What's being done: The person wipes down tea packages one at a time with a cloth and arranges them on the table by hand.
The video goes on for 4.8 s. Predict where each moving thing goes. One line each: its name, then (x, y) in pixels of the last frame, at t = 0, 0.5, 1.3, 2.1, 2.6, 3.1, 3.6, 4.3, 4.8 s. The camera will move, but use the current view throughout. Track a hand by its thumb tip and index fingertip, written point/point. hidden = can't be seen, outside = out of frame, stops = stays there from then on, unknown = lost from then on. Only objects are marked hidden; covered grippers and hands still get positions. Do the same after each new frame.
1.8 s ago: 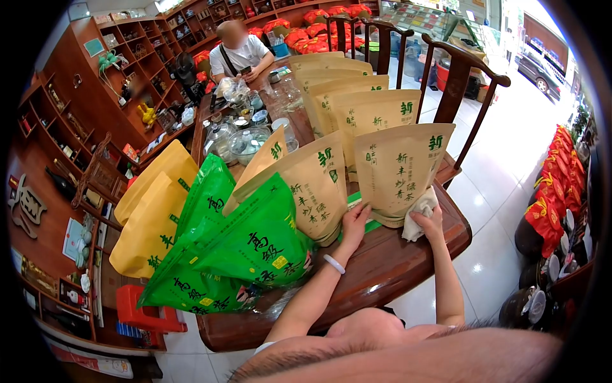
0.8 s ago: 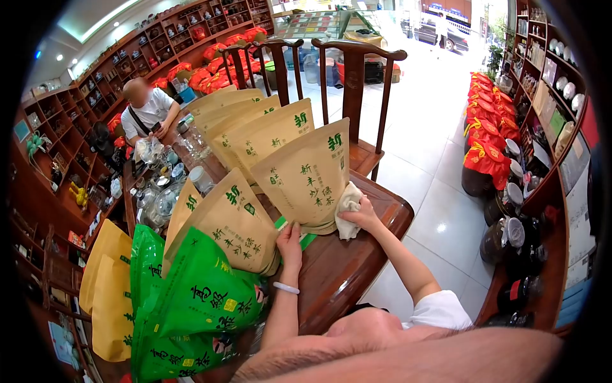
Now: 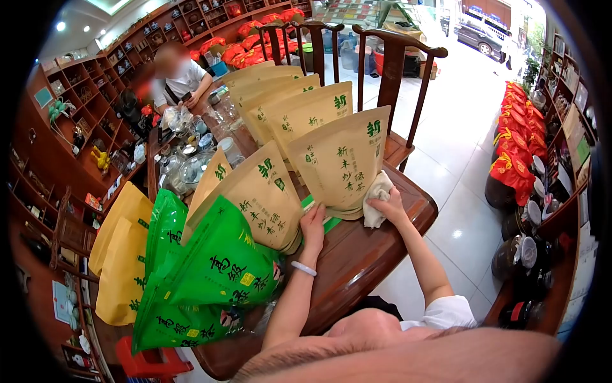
white cloth: (378, 198) (378, 198) (367, 211) (357, 130) (310, 179) (380, 194) (374, 202) (361, 196) (360, 198)
kraft paper tea pouch: (343, 164) (344, 164) (346, 165) (334, 173) (352, 154) (341, 164) (344, 163) (337, 151) (335, 151)
left hand: (322, 206)/(324, 201) (323, 206)/(326, 202) (322, 207)/(325, 207) (322, 209)/(325, 207) (321, 210)/(323, 210) (323, 209)/(326, 209) (328, 213)/(323, 216) (333, 213)/(317, 198) (331, 213)/(319, 200)
right hand: (369, 201)/(373, 184) (371, 199)/(374, 186) (358, 219)/(375, 197) (349, 140)/(363, 109) (316, 189)/(311, 162) (375, 191)/(385, 175) (368, 209)/(378, 187) (355, 197)/(372, 182) (356, 202)/(368, 183)

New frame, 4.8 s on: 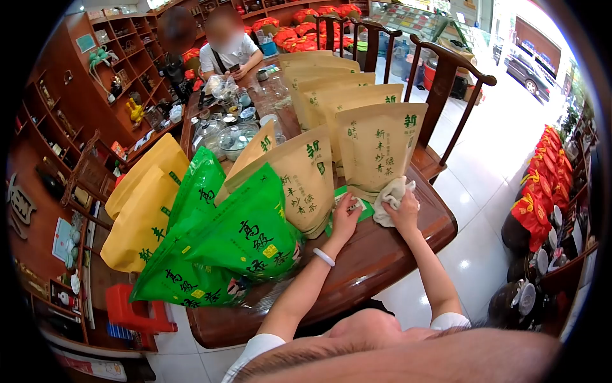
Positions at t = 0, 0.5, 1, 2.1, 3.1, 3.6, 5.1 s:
white cloth: (390, 200) (365, 229) (449, 198) (414, 218) (412, 215) (413, 215) (408, 238)
left hand: (360, 208)/(351, 194) (353, 202)/(352, 194) (356, 204)/(355, 198) (356, 205)/(358, 202) (356, 205)/(359, 203) unknown
right hand: (385, 203)/(401, 188) (362, 236)/(366, 215) (446, 194)/(458, 187) (401, 214)/(402, 193) (396, 208)/(400, 197) (397, 210)/(402, 201) (393, 236)/(396, 221)

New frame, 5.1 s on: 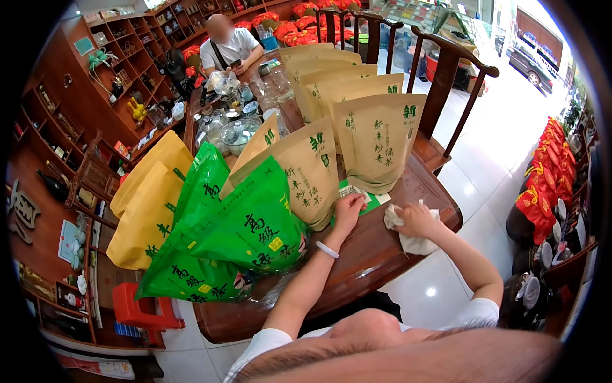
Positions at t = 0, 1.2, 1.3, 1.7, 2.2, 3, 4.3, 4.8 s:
white cloth: (413, 230) (401, 211) (410, 213) (410, 213) (410, 213) (408, 221) (366, 219) (438, 205)
kraft paper tea pouch: (305, 175) (305, 175) (305, 175) (307, 176) (356, 153) (367, 167) (379, 158) (387, 169)
left hand: (362, 198)/(365, 197) (362, 197)/(364, 196) (362, 197)/(364, 196) (367, 203)/(368, 203) (372, 208)/(372, 205) (330, 186)/(334, 182) (345, 193)/(349, 189) (352, 193)/(355, 190)
right hand: (398, 228)/(401, 213) (388, 205)/(399, 184) (377, 198)/(385, 177) (331, 163)/(328, 164) (397, 155)/(390, 155) (408, 232)/(413, 213) (379, 231)/(373, 216) (439, 208)/(447, 194)

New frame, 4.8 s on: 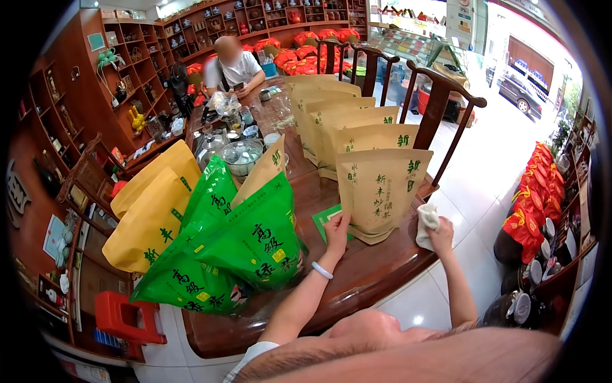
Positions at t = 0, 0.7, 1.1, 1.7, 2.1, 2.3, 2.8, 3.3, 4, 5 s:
left hand: (347, 214)/(350, 212) (364, 224)/(361, 216) (367, 228)/(363, 218) (368, 230)/(364, 219) stops
right hand: (428, 229)/(435, 217) (411, 233)/(421, 219) stops

